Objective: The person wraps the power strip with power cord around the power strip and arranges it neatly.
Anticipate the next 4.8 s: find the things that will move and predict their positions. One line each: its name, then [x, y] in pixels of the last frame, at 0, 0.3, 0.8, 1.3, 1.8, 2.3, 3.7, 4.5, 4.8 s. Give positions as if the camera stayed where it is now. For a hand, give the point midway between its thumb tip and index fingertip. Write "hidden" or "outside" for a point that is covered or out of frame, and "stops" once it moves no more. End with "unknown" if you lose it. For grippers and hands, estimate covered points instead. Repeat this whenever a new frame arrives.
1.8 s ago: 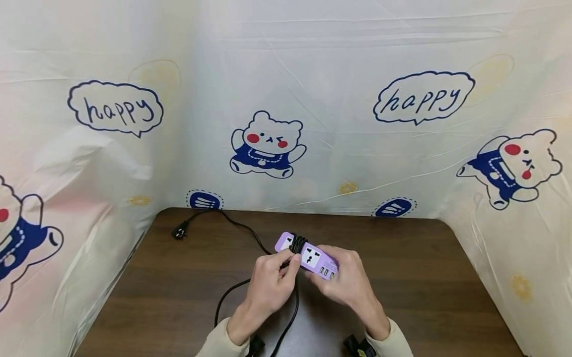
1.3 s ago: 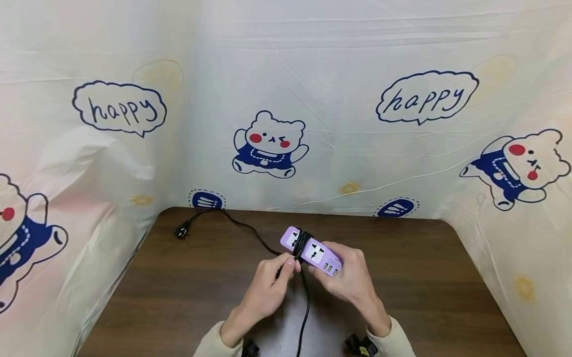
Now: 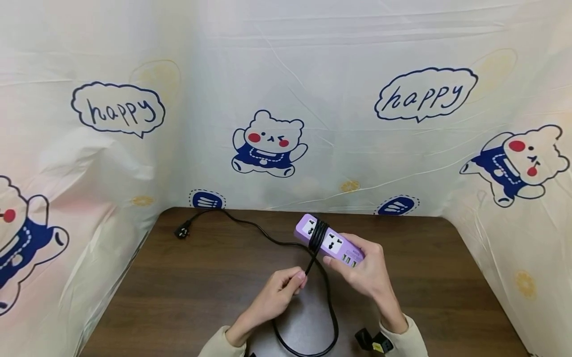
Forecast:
purple power strip with black cord: [329, 240] [321, 247] [321, 246] [322, 246] [321, 248] [315, 258] [304, 278] [295, 289] [297, 292]
left hand: [296, 284] [296, 282] [293, 281] [291, 282] [293, 283] [283, 280] [276, 253] [263, 244] [263, 246]
right hand: [322, 250] [315, 256] [316, 256] [318, 256] [318, 257] [311, 266] [300, 285] [291, 297] [292, 299]

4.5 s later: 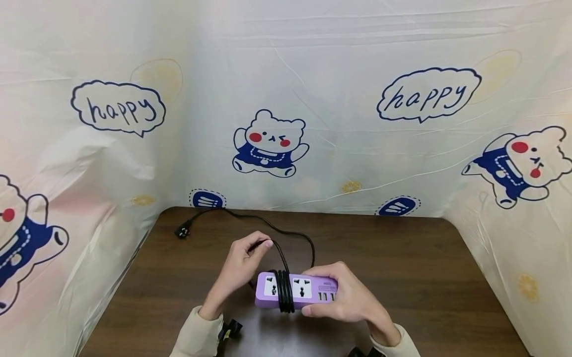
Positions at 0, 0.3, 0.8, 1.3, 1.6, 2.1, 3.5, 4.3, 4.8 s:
purple power strip with black cord: [296, 291] [298, 293] [290, 291] [292, 281] [297, 273] [305, 264] [330, 241] [329, 245] [339, 239]
left hand: [264, 245] [264, 246] [268, 251] [273, 257] [278, 261] [283, 265] [291, 283] [295, 288] [296, 289]
right hand: [293, 298] [293, 301] [287, 300] [289, 289] [294, 282] [298, 273] [322, 250] [323, 253] [333, 248]

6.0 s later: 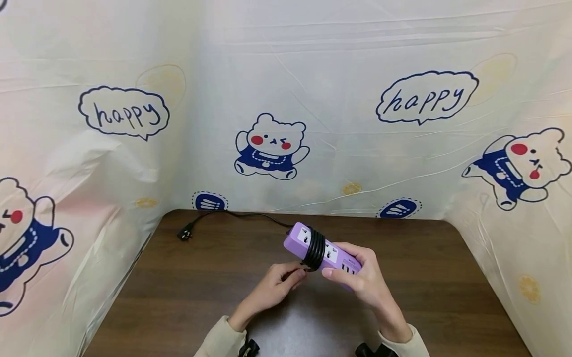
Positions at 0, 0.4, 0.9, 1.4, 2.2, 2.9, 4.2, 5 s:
purple power strip with black cord: [323, 253] [327, 253] [317, 262] [305, 274] [301, 282] [296, 283] [301, 265] [311, 244]
left hand: [296, 278] [288, 278] [282, 269] [284, 264] [284, 248] [280, 253] [282, 258] [278, 257]
right hand: [318, 261] [324, 261] [313, 271] [300, 281] [297, 290] [292, 292] [296, 272] [305, 252]

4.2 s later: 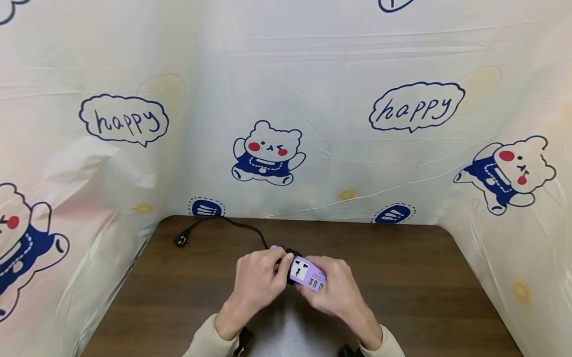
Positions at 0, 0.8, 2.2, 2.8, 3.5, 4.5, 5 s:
purple power strip with black cord: [298, 269] [307, 248] [324, 238] [328, 237] [327, 239] [312, 254] [312, 257]
left hand: [278, 262] [274, 261] [293, 282] [294, 289] [297, 289] [295, 275] [285, 281]
right hand: [292, 276] [301, 256] [317, 246] [323, 246] [322, 248] [306, 263] [308, 266]

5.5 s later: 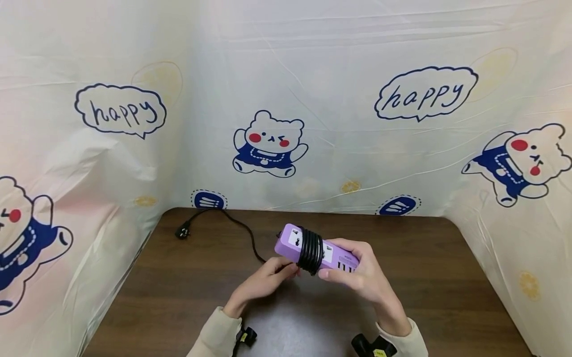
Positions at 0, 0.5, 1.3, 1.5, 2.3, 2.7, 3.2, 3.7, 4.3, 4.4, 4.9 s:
purple power strip with black cord: [316, 252] [301, 264] [300, 278] [297, 281] [296, 277] [297, 274] [298, 267] [301, 259] [302, 255] [302, 255] [316, 245]
left hand: [289, 272] [277, 257] [285, 244] [285, 244] [287, 246] [289, 248] [287, 248] [289, 251] [290, 261] [289, 262] [277, 273]
right hand: [313, 261] [299, 271] [300, 288] [298, 290] [296, 285] [296, 283] [296, 275] [298, 269] [300, 266] [301, 266] [311, 256]

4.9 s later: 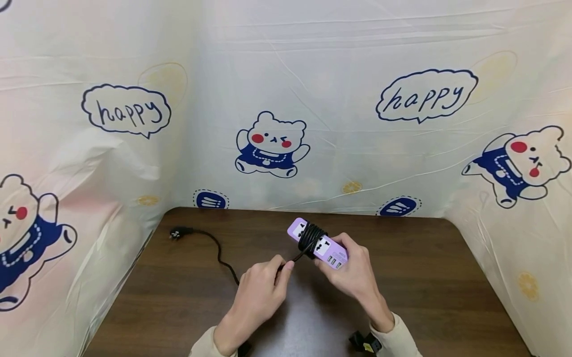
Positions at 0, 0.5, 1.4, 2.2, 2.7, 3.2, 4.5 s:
purple power strip with black cord: [317, 244] [321, 242] [319, 246] [319, 249] [320, 244] [321, 245] [331, 240]
left hand: [280, 272] [282, 287] [291, 302] [291, 305] [291, 307] [293, 299] [300, 284]
right hand: [313, 255] [316, 252] [315, 255] [317, 259] [321, 255] [322, 255] [332, 250]

